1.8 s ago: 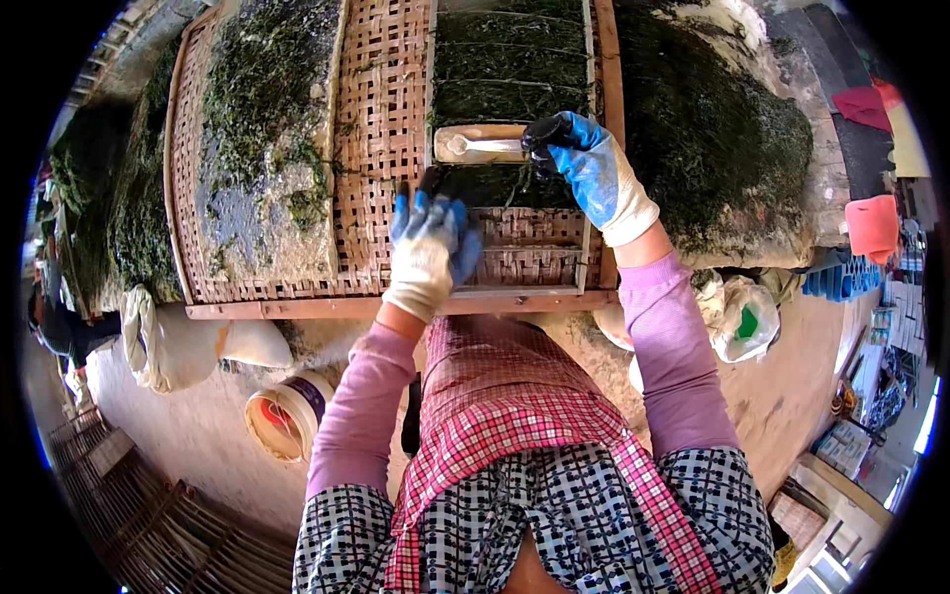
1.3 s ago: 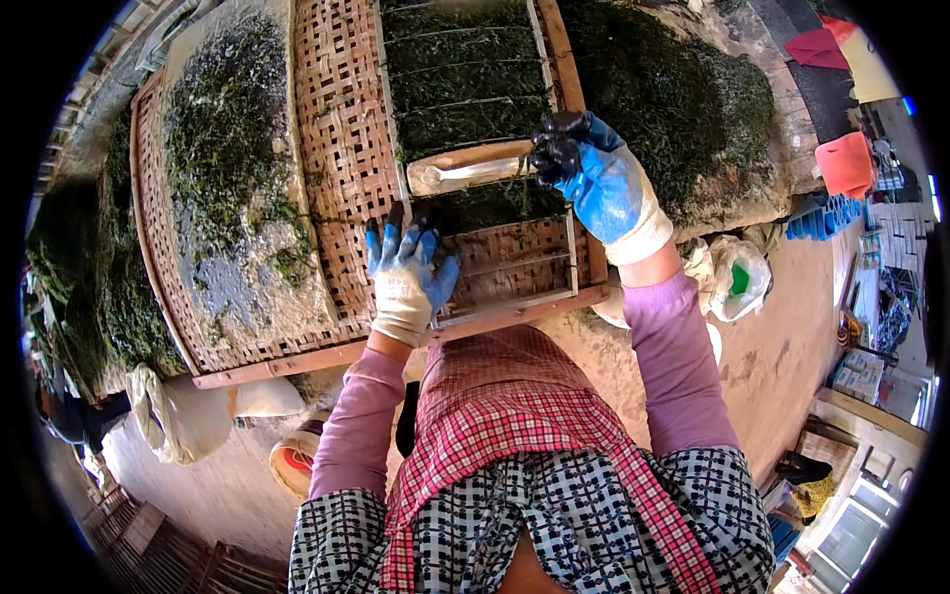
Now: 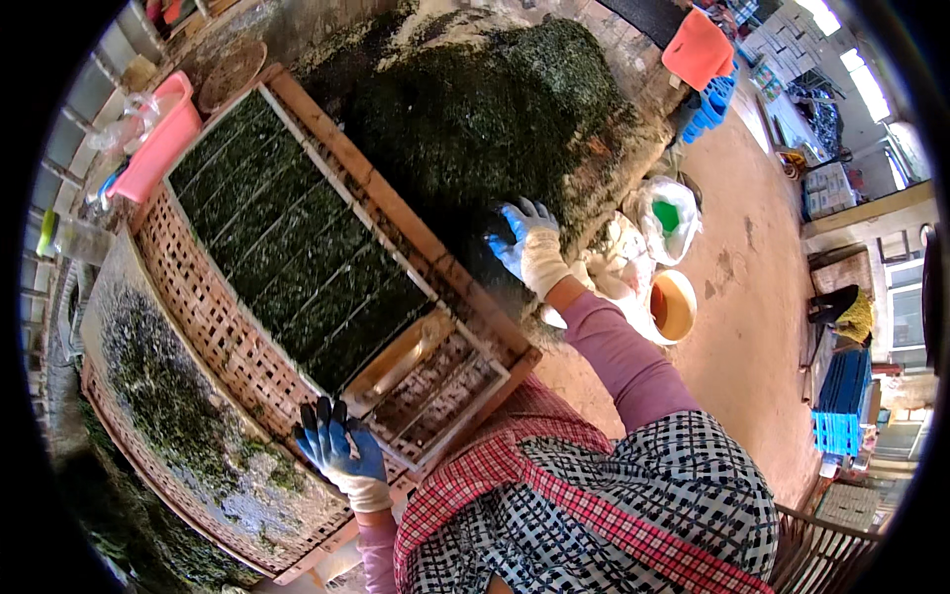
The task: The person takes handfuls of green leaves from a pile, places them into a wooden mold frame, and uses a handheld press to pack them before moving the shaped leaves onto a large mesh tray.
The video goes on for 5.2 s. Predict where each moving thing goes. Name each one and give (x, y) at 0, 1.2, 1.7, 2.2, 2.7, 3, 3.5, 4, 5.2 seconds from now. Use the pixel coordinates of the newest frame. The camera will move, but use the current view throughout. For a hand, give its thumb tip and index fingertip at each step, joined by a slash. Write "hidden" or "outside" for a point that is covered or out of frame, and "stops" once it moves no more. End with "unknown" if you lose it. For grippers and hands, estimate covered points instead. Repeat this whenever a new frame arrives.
bunch of long green leaves: hidden outside (570, 4) (547, 47) (546, 58) (591, 28) outside outside (597, 70)
left hand: (344, 421)/(341, 403) (416, 360)/(411, 338) (403, 187)/(385, 153) (507, 48)/(524, 35) outside/(563, 12) outside unknown
right hand: (493, 238)/(502, 205) outside outside outside (558, 60)/(527, 58) (557, 130)/(550, 106) (506, 89)/(482, 69) (542, 110)/(533, 102) (557, 134)/(546, 129)

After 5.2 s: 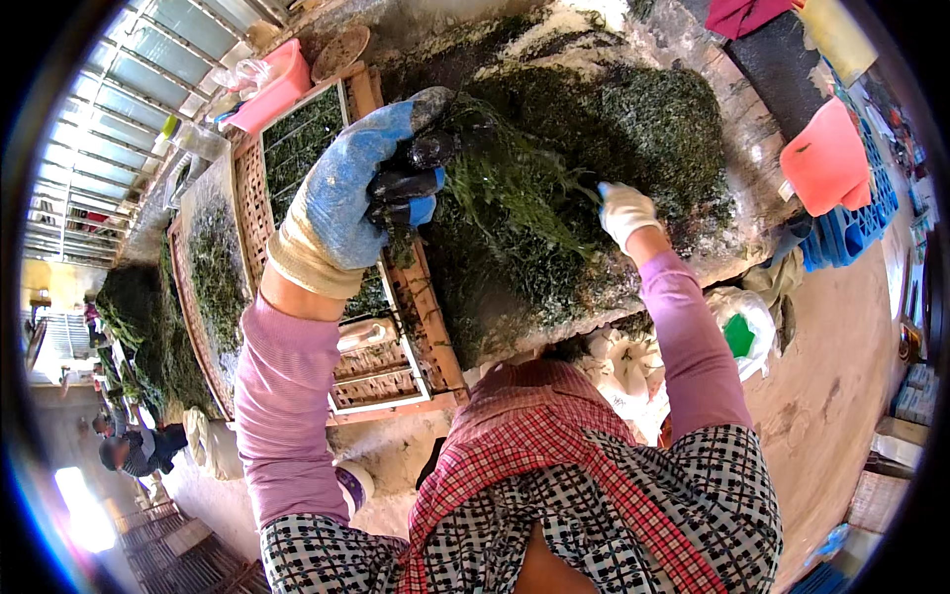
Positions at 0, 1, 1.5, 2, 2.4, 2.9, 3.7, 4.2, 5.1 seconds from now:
bunch of long green leaves: (497, 171) (352, 382) (391, 352) (352, 371) (338, 375) (339, 371) (318, 383) stops
handful of chopped green leaves: hidden hidden hidden hidden hidden hidden (208, 301) (191, 298) (267, 384)
left hand: (388, 117)/(432, 111) (346, 373)/(359, 376) (370, 357)/(369, 348) (341, 365)/(334, 357) (312, 369)/(312, 361) (355, 395)/(344, 376) (267, 382)/(251, 379) (262, 382)/(248, 369) (306, 418)/(301, 397)
right hand: (608, 204)/(605, 194) (406, 340)/(388, 331) (480, 311)/(465, 292) (407, 357)/(410, 344) (392, 354)/(398, 343) (397, 354)/(397, 349) (219, 313)/(213, 282) (194, 286)/(194, 284) (304, 371)/(291, 352)

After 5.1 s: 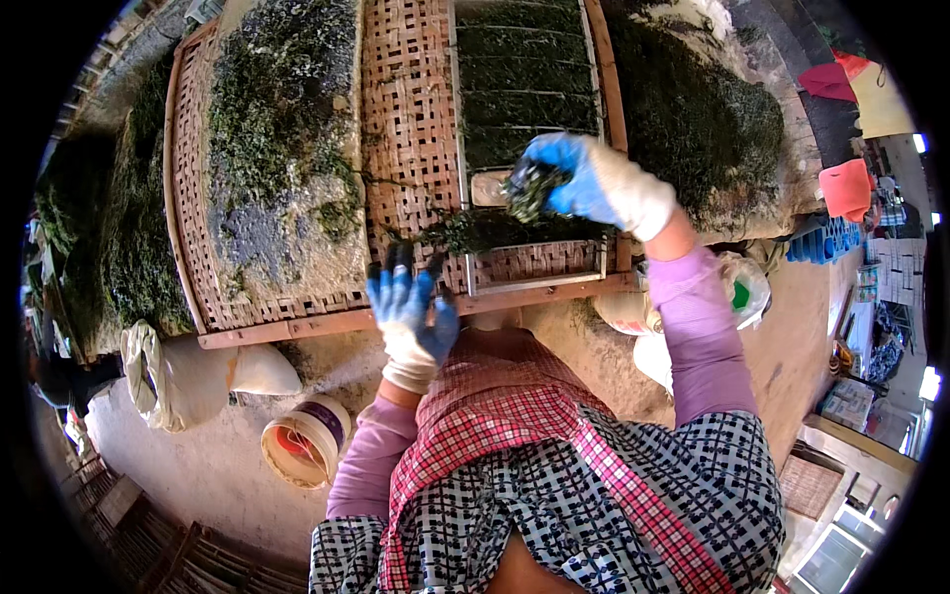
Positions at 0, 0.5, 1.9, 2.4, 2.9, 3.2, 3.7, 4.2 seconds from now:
handful of chopped green leaves: (530, 190) (539, 222) (582, 227) (582, 227) (582, 227) hidden hidden hidden
left hand: (434, 294)/(435, 258) (498, 256)/(488, 235) (516, 253)/(506, 238) (538, 256)/(527, 240) (589, 266)/(572, 227) (566, 271)/(552, 248) (539, 267)/(504, 231) (506, 255)/(487, 242)
right hand: (539, 198)/(515, 167) (561, 233)/(546, 224) (576, 248)/(568, 220) (595, 249)/(590, 229) (596, 225)/(599, 201) (508, 239)/(489, 225) (527, 223)/(517, 200) (455, 240)/(442, 230)

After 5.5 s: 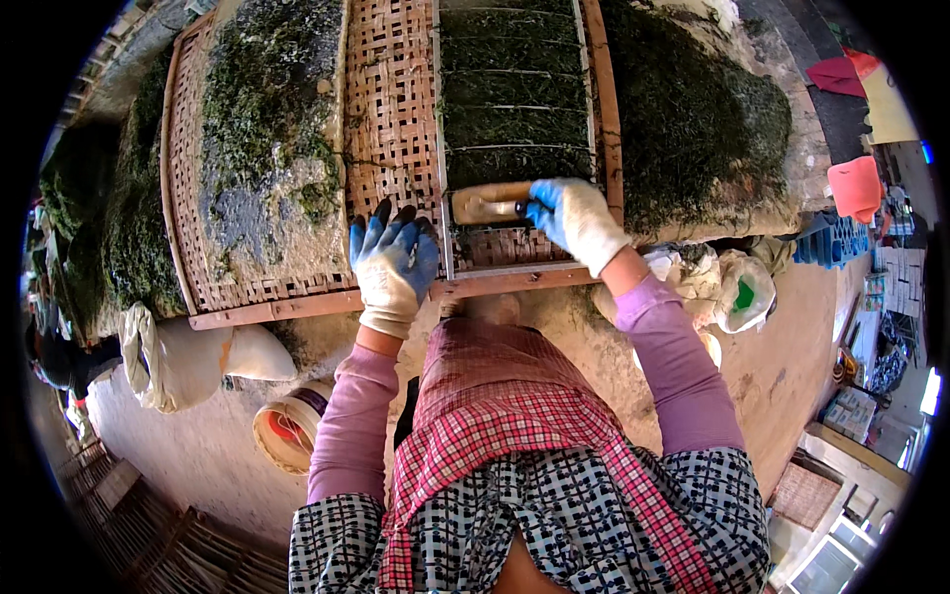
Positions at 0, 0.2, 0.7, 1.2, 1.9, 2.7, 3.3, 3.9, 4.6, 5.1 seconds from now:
wooden press with metal handle: (512, 203) (509, 209) (531, 207) stops
bunch of long green leaves: hidden hidden hidden (669, 75) (791, 31) (813, 15) (766, 37) (813, 56) (830, 26) hidden
left hand: (422, 232)/(424, 220) (449, 225)/(451, 214) (558, 205)/(550, 171) (539, 210)/(534, 156) (533, 209)/(517, 172) (664, 45)/(655, 10) (715, 58)/(721, 43) unknown
right hand: (530, 201)/(531, 193) (526, 215)/(528, 206) (639, 204)/(656, 181) (659, 107)/(657, 76) unknown

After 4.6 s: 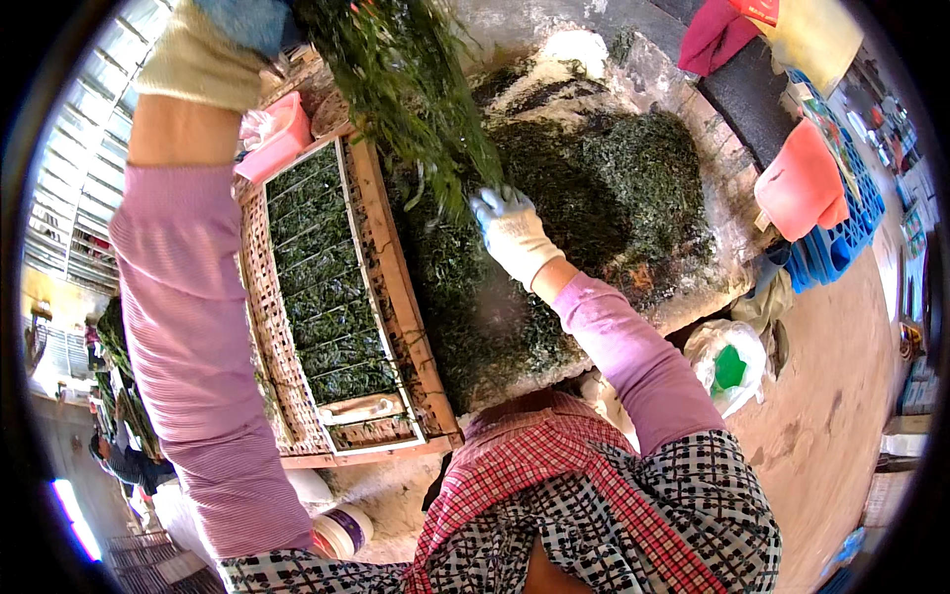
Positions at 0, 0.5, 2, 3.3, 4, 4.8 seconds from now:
bunch of long green leaves: (408, 89) hidden (431, 416) (382, 421) (380, 426) (379, 430)
right hand: (493, 224)/(481, 202) (540, 246)/(547, 246) (486, 382)/(478, 372) (401, 421)/(407, 415) (371, 421)/(379, 411) (213, 287)/(213, 269)

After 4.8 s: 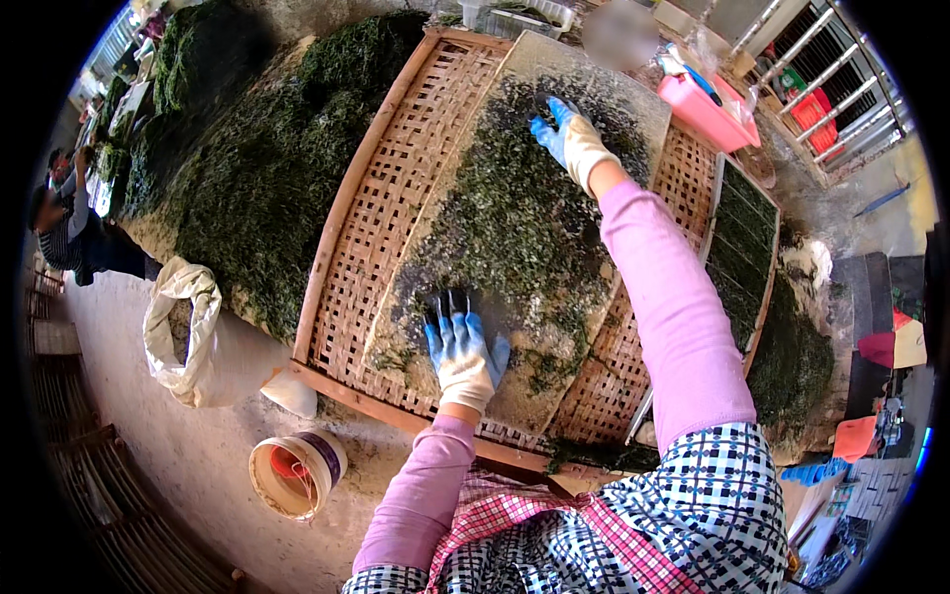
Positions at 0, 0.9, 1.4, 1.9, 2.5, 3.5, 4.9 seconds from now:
handful of chopped green leaves: (537, 126) (541, 195) (700, 390) (625, 438) (636, 436) stops
left hand: (483, 342)/(448, 318) (476, 338)/(442, 311) (495, 393)/(477, 361) (603, 499)/(615, 471) (636, 475)/(637, 455) (619, 461)/(613, 447) (635, 463)/(639, 442)
right hand: (499, 128)/(507, 107) (534, 210)/(532, 181) (725, 406)/(717, 367) (636, 449)/(630, 438) (653, 459)/(650, 447) (659, 461)/(662, 446) (660, 454)/(663, 439)

